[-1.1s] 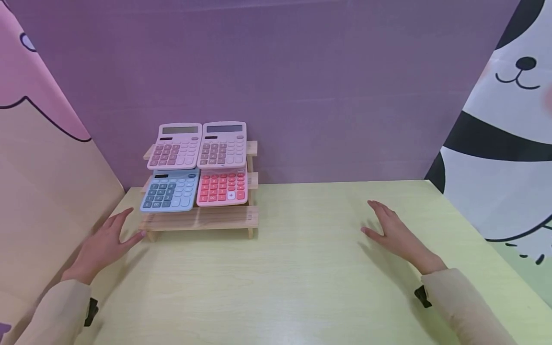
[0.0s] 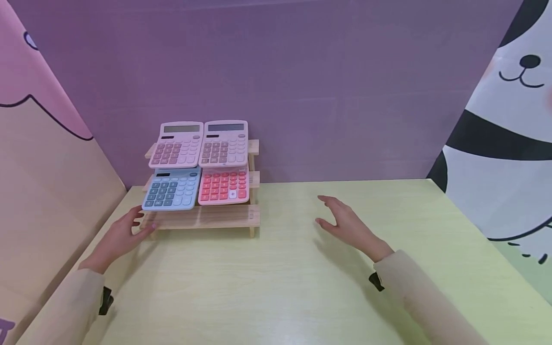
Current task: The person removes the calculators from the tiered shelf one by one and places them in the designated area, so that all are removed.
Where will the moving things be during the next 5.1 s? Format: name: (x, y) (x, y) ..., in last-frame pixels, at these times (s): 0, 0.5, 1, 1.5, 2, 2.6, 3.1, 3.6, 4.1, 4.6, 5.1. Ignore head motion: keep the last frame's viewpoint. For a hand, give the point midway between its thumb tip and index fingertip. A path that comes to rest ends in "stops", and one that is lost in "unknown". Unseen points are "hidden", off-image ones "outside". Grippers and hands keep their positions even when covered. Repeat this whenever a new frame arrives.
right hand: (327, 208) (308, 207) (291, 211) (279, 210) (269, 209) (265, 211) stops

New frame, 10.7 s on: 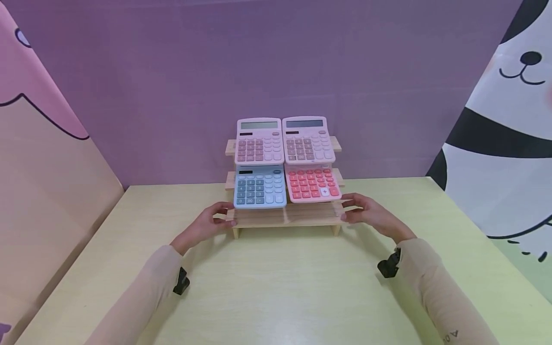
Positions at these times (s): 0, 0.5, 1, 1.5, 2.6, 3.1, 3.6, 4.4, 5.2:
right hand: (349, 206) (356, 192) (360, 175) (355, 163) (338, 155) (338, 154) (339, 154) (341, 154) (348, 153)

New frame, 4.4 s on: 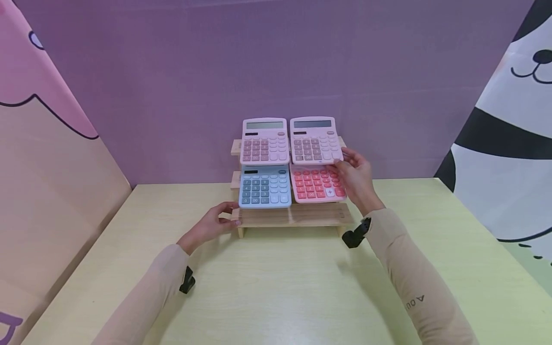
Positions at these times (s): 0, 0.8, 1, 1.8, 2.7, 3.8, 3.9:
pale pink calculator: (316, 140) (324, 138) (329, 138) (353, 140) (376, 146) (377, 171) (375, 174)
right hand: (346, 155) (354, 153) (358, 153) (382, 155) (406, 159) (406, 182) (404, 185)

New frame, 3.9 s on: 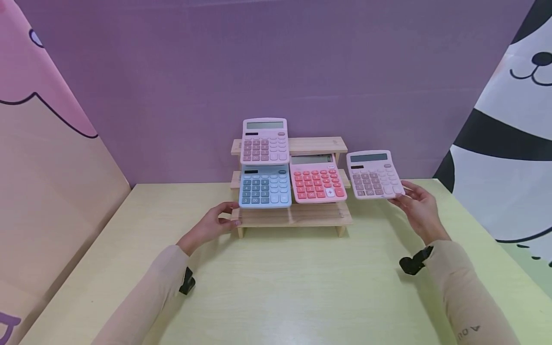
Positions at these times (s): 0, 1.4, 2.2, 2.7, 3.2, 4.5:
pale pink calculator: (374, 174) (367, 186) stops
right hand: (404, 186) (393, 197) stops

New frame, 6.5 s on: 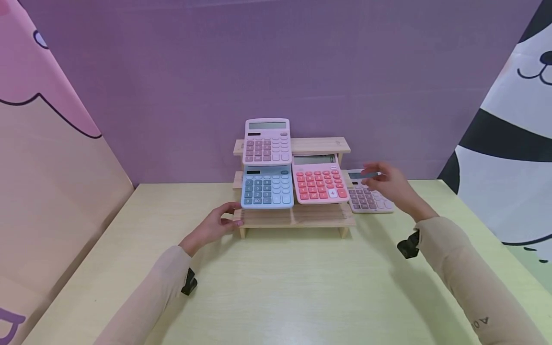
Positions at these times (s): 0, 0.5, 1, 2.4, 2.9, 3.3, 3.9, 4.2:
right hand: (370, 173) (353, 171) (331, 167) (299, 156) stops

